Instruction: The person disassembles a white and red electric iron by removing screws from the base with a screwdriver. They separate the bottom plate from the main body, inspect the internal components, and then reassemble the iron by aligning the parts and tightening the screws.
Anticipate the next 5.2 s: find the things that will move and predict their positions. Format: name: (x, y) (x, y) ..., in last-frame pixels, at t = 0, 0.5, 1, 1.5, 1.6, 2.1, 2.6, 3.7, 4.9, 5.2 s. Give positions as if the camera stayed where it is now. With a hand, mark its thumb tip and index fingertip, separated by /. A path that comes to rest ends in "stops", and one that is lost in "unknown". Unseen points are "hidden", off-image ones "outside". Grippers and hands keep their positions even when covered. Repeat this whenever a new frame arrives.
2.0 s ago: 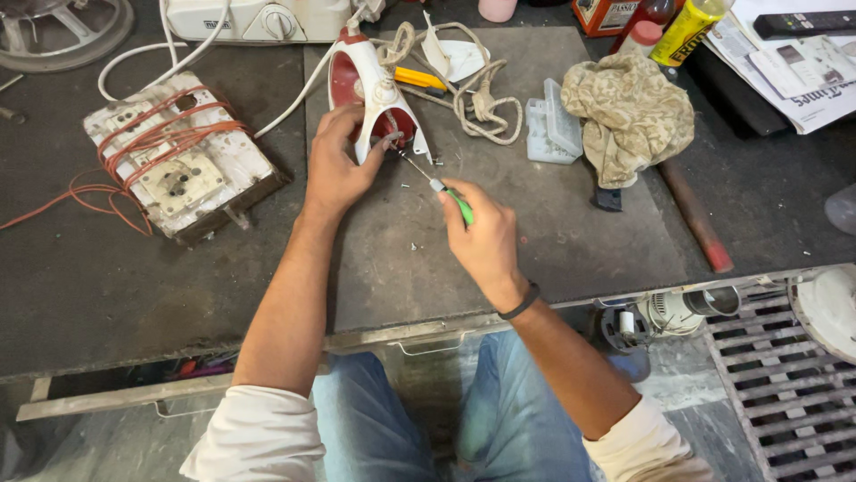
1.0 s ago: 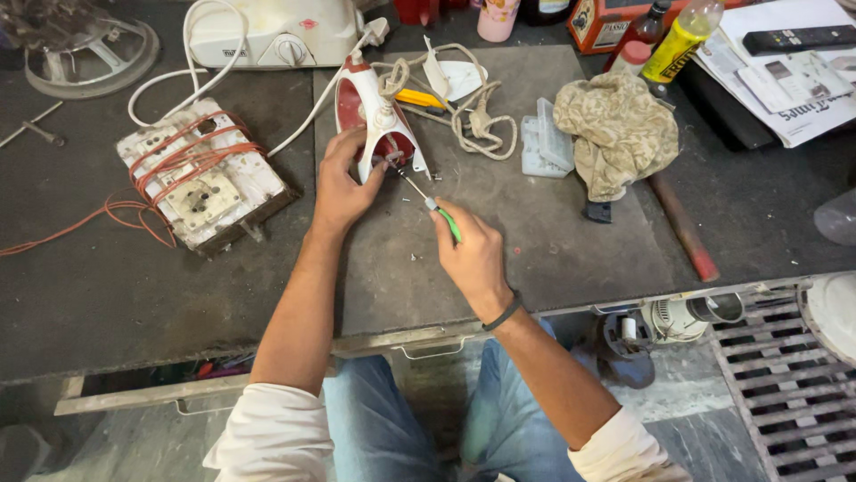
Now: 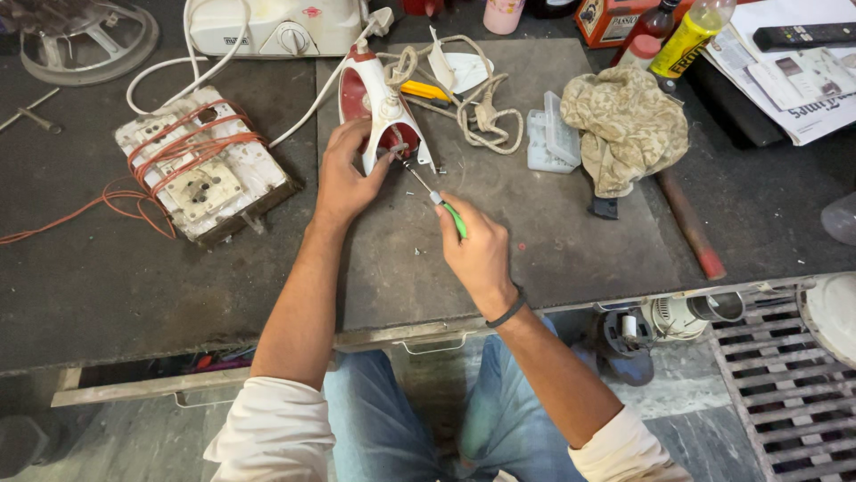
green-handled screwdriver: (439, 199) (433, 202) (429, 204) (427, 204) (428, 202) (424, 197) (425, 197) (422, 194) (417, 191) (415, 188)
right hand: (441, 210)/(445, 194) (433, 218)/(444, 194) (426, 216)/(438, 208) (418, 214)/(437, 215) (425, 212)/(440, 213) (421, 201)/(439, 215) (422, 207)/(441, 217) (420, 204)/(438, 197) (412, 205)/(433, 193) (414, 199)/(435, 199)

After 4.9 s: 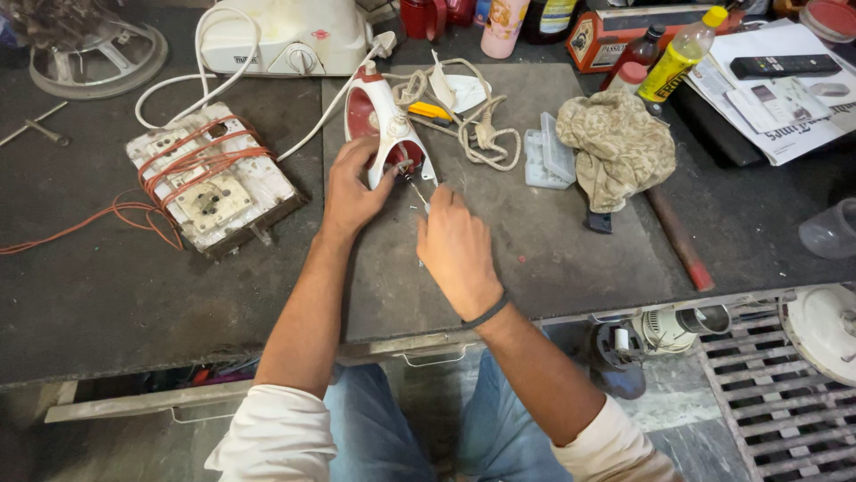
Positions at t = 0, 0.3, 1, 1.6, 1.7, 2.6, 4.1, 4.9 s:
right hand: (421, 218)/(440, 206) (422, 212)/(442, 212) (416, 209)/(436, 220) (416, 210)/(436, 216) (414, 208)/(431, 223) (413, 214)/(437, 211) (433, 211)/(443, 211) (431, 216)/(445, 209)

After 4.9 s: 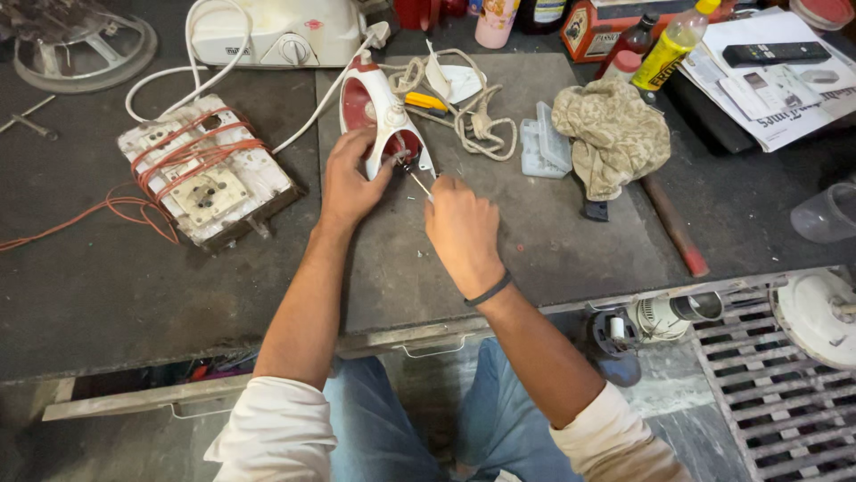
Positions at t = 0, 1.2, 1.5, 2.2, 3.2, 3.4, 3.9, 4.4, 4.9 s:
green-handled screwdriver: (427, 191) (431, 201) (433, 193) (419, 183) (417, 187) (416, 188) (429, 194) (426, 197) (428, 214)
right hand: (429, 204)/(444, 196) (419, 213)/(412, 197) (430, 200)/(442, 191) (417, 188)/(435, 207) (416, 193)/(435, 210) (418, 197)/(423, 220) (430, 202)/(441, 194) (420, 197)/(424, 216) (420, 199)/(404, 205)

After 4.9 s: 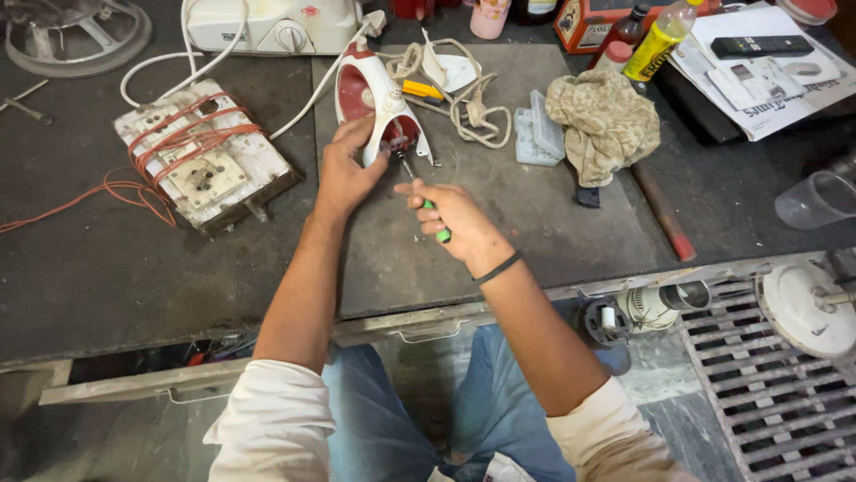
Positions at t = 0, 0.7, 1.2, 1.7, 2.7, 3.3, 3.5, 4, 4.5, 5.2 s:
green-handled screwdriver: (425, 201) (415, 177) (425, 182) (482, 170) (553, 192) stops
white plastic iron cover plate: (447, 70) (447, 70) (447, 70) (447, 70) (452, 56) (448, 23) (455, 25) (481, 106) (428, 161) (433, 175)
left hand: (385, 154)/(381, 119) (391, 163)/(384, 121) (389, 162)/(386, 118) (392, 146)/(383, 124) (395, 155)/(379, 121) (394, 156)/(382, 126) (389, 153)/(381, 126) (387, 149)/(370, 132) (435, 222)/(394, 124) (439, 225)/(391, 118)
right hand: (418, 185)/(401, 191) (418, 185)/(423, 193) (423, 182)/(410, 191) (468, 182)/(466, 176) (461, 78)/(465, 69) (460, 34)/(463, 29) (471, 32)/(471, 22) (496, 131)/(484, 125) (458, 188)/(451, 181) (451, 195)/(442, 184)

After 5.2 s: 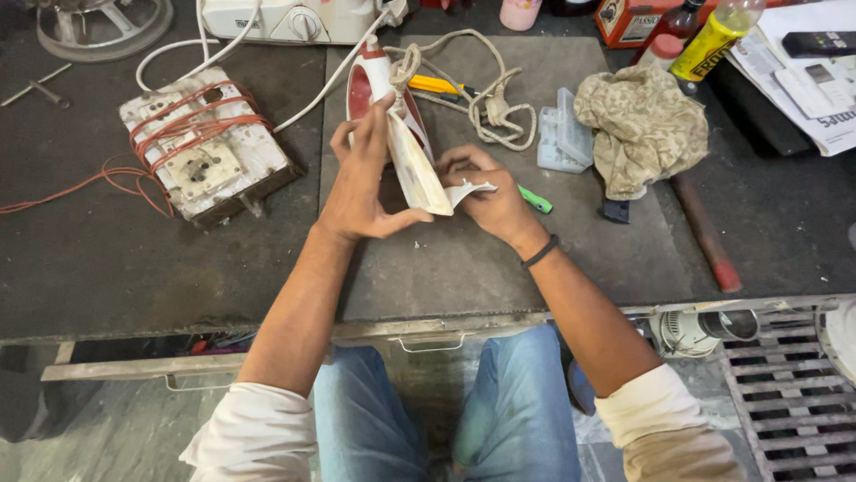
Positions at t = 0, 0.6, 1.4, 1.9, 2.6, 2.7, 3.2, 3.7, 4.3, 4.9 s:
white plastic iron cover plate: (425, 171) (432, 163) (436, 162) (428, 155) (445, 126) (445, 121) (441, 120) (444, 115) stops
left hand: (433, 227)/(378, 108) (424, 215)/(382, 109) (433, 220)/(400, 115) (424, 215)/(390, 109) (410, 174)/(391, 106) (408, 170)/(388, 100) (407, 171)/(393, 106) (409, 165)/(399, 112) stops
right hand: (451, 194)/(439, 182) (440, 203)/(439, 180) (436, 208)/(435, 180) (452, 192)/(451, 171) (453, 174)/(456, 142) (451, 175)/(453, 138) (455, 168)/(454, 137) (457, 162)/(455, 142) (454, 157)/(452, 133) (452, 161)/(451, 129)

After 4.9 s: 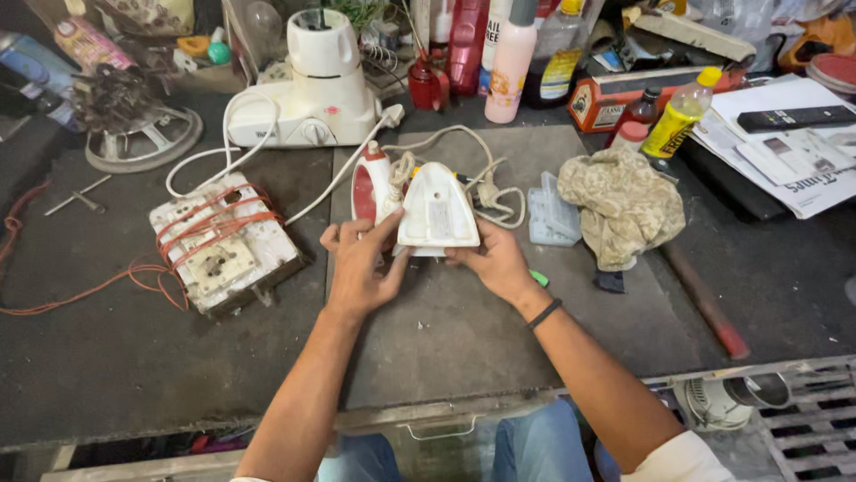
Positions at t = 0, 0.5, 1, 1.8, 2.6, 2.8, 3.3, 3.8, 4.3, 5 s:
left hand: (408, 254)/(398, 212) (406, 246)/(397, 207) (403, 248)/(395, 213) (404, 243)/(395, 215) (404, 243)/(394, 217) (405, 249)/(394, 221) (404, 243)/(391, 214) (405, 239)/(390, 206) (417, 243)/(405, 213) (424, 244)/(410, 207)
right hand: (449, 251)/(446, 222) (445, 242)/(441, 228) (444, 243)/(439, 223) (447, 245)/(444, 229) (449, 248)/(445, 234) (450, 255)/(447, 241) (447, 255)/(445, 240) (452, 245)/(450, 236) (468, 237)/(469, 244) (472, 229)/(472, 232)

